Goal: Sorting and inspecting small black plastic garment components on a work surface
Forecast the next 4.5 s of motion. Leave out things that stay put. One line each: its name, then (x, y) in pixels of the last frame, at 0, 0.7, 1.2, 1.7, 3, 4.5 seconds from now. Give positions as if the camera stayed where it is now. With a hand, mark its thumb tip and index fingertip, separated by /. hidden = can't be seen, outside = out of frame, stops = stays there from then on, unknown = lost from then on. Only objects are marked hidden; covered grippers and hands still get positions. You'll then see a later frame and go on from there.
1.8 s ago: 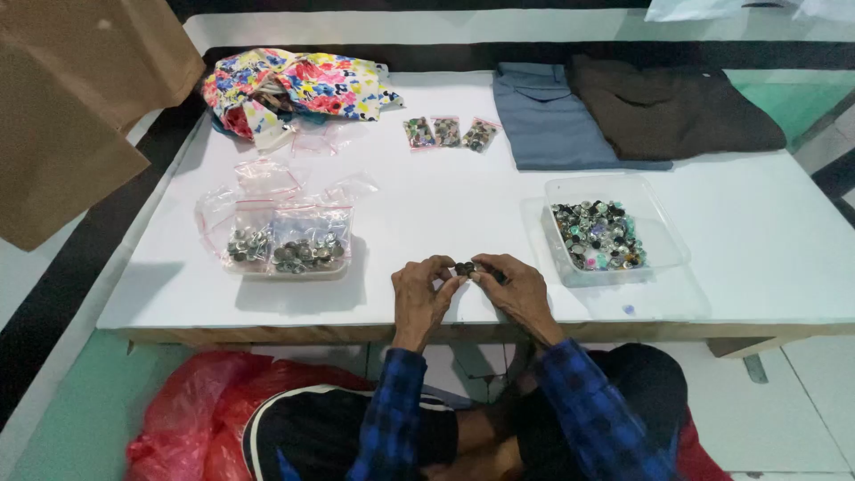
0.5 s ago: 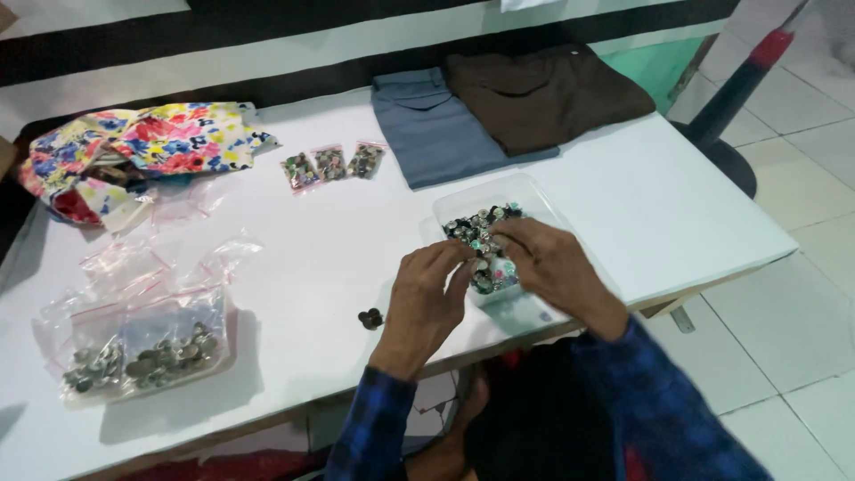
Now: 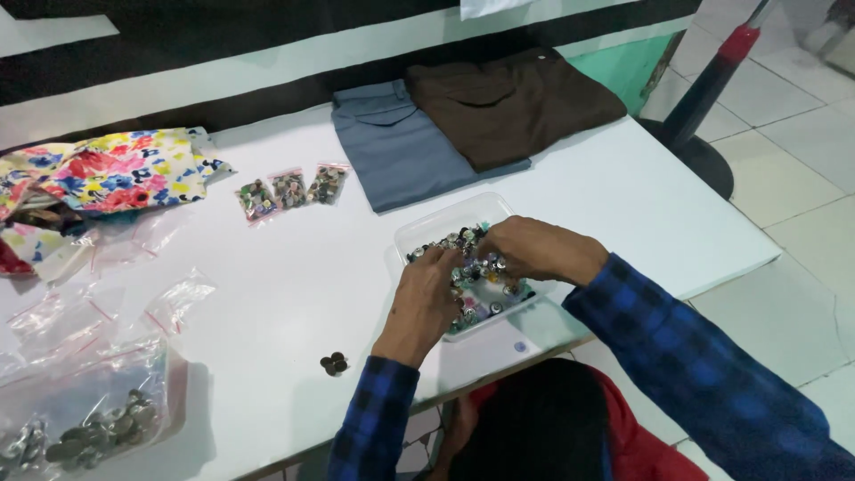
left hand: (449, 289)/(462, 265) (456, 276)/(462, 260) (477, 277)/(476, 261) (469, 269)/(470, 264) (460, 269)/(470, 262) (313, 397)/(312, 391)
right hand: (501, 260)/(490, 263) (486, 265)/(484, 268) (485, 262)/(472, 256) (515, 291)/(507, 291) (495, 258)/(486, 267) (335, 387)/(329, 376)

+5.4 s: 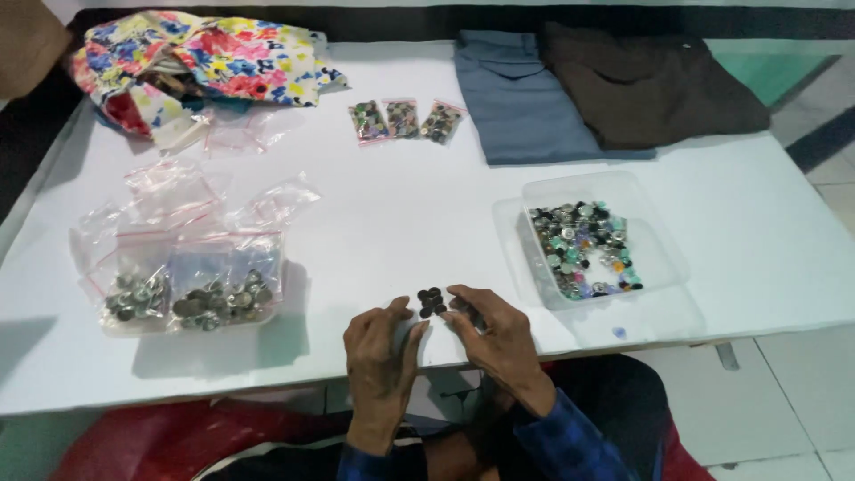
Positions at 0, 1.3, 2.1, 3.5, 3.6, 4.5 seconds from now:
left hand: (424, 325)/(408, 302) (571, 259)/(585, 256) (569, 267)/(586, 247) (574, 273)/(586, 243) stops
right hand: (446, 314)/(451, 289) (634, 255)/(624, 255) (618, 238)/(607, 246) (628, 239)/(616, 245) (631, 242)/(615, 247) (627, 261)/(625, 260)

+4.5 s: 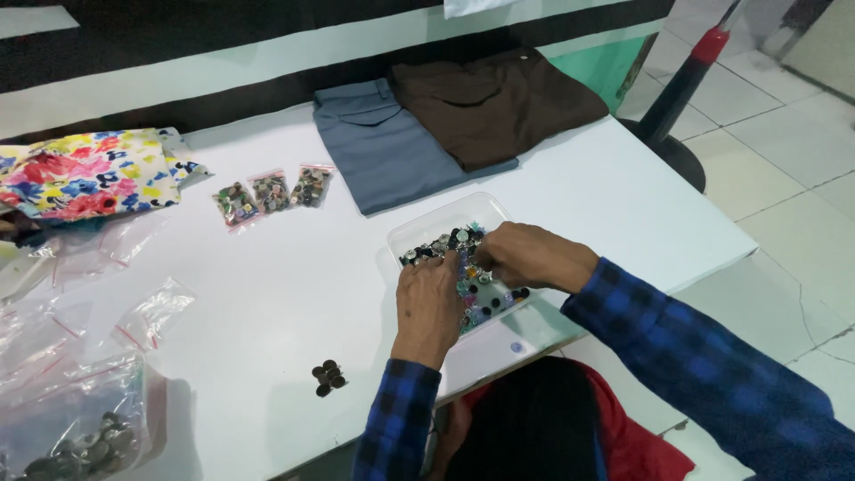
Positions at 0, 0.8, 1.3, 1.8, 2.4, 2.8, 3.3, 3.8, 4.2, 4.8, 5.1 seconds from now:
left hand: (448, 300)/(452, 270) (462, 289)/(457, 265) (459, 286)/(465, 280) (449, 291)/(461, 285) (444, 279)/(454, 267) (443, 269)/(448, 256) (444, 266)/(444, 261) stops
right hand: (493, 274)/(494, 273) (479, 266)/(468, 268) (514, 284)/(514, 285) (505, 272)/(504, 266) (496, 294)/(494, 288) (478, 297)/(474, 297) (482, 272)/(475, 270) (481, 281)/(479, 279) (471, 286)/(466, 279) (473, 261)/(476, 272) (476, 275)/(474, 269)

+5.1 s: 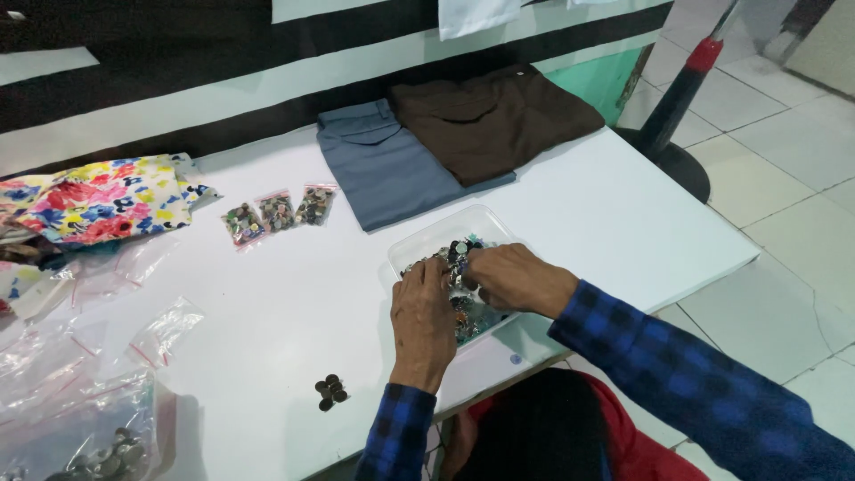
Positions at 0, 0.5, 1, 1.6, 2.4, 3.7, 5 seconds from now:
bunch of dark round buttons: (330, 391) (330, 391) (330, 391) (330, 391) (330, 391) (318, 408) (309, 431)
left hand: (445, 278)/(446, 276) (447, 285)/(455, 277) (389, 337)/(395, 332) (308, 438)/(304, 424) (312, 439)/(302, 418) (320, 446)/(303, 404) (240, 396)/(222, 363)
right hand: (481, 289)/(480, 283) (468, 271)/(456, 263) (433, 299)/(422, 291) (329, 432)/(320, 425) (329, 437)/(325, 388) (328, 425)/(320, 387) (234, 332)/(172, 312)

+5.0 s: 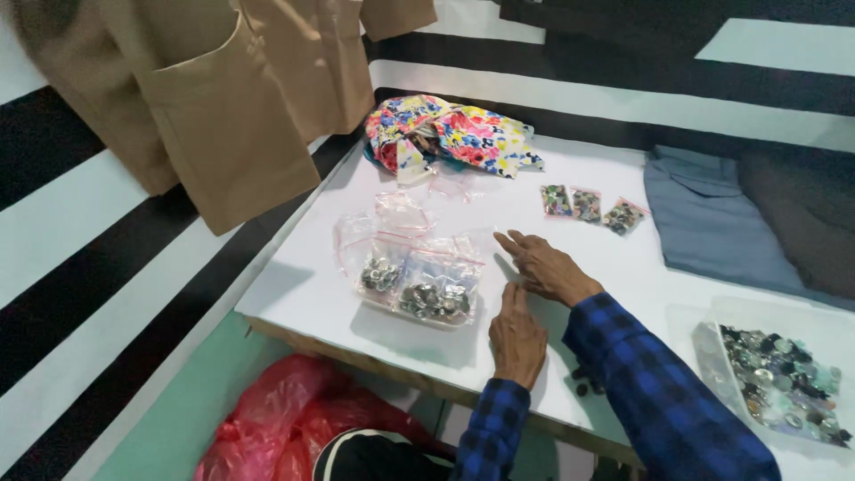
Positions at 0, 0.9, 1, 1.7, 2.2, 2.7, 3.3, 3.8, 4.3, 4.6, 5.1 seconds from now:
small clear zip bag with red seal: (478, 242) (548, 268) (561, 271) (617, 327) (588, 339) (591, 341) (591, 349) (602, 350) (613, 368) (602, 385) (579, 371)
left hand: (527, 320)/(527, 290) (527, 306)/(526, 293) (537, 301)/(528, 290) (600, 341)/(594, 327) (583, 347)/(577, 348) (599, 358)/(600, 361) (591, 356)/(584, 362) (582, 356)/(584, 341) (608, 382)/(598, 374) (611, 386)/(608, 370) (571, 360)/(579, 349)
right hand: (524, 274)/(497, 235) (568, 267)/(560, 259) (577, 263)/(578, 255) (646, 312)/(647, 294) (590, 376)/(606, 332) (604, 377)/(615, 333) (606, 380)/(601, 353) (627, 391)/(614, 368) (636, 388)/(625, 365) (649, 391)/(628, 382) (625, 377)/(615, 356)

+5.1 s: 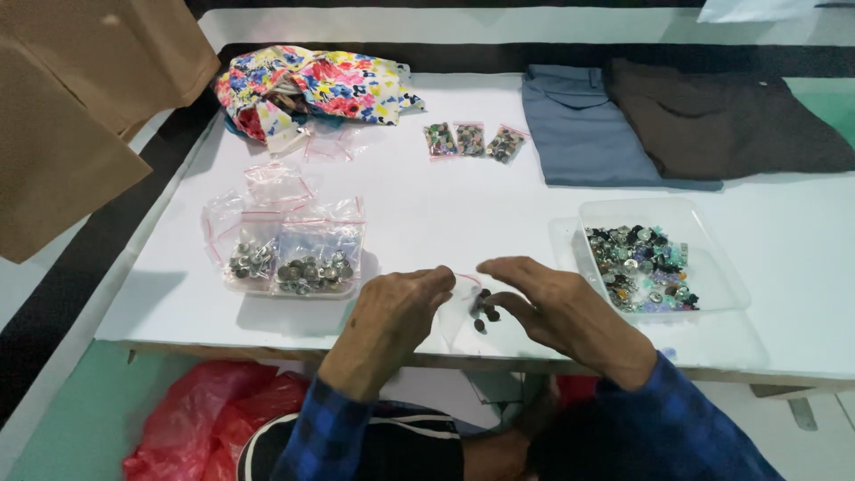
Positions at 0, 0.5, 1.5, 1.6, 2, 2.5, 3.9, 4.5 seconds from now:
small clear zip bag with red seal: (457, 305) (442, 302) (447, 302) (446, 303) (445, 298) (447, 295) (447, 302) (437, 293)
dark button with metal back: hidden (493, 307) (458, 286) (454, 292) (430, 322) (437, 314) (440, 319) (429, 311)
left hand: (449, 296)/(456, 283) (431, 301)/(437, 294) (443, 297)/(444, 291) (445, 297)/(445, 292) (443, 294)/(435, 298) (436, 294)/(438, 294) (441, 295)/(440, 290) (427, 292)/(430, 286)
right hand: (493, 299)/(480, 283) (495, 317)/(491, 302) (471, 290)/(457, 278) (475, 288)/(457, 276) (473, 278)/(464, 269) (493, 303)/(484, 290) (471, 286)/(458, 280) (480, 305)/(467, 293)

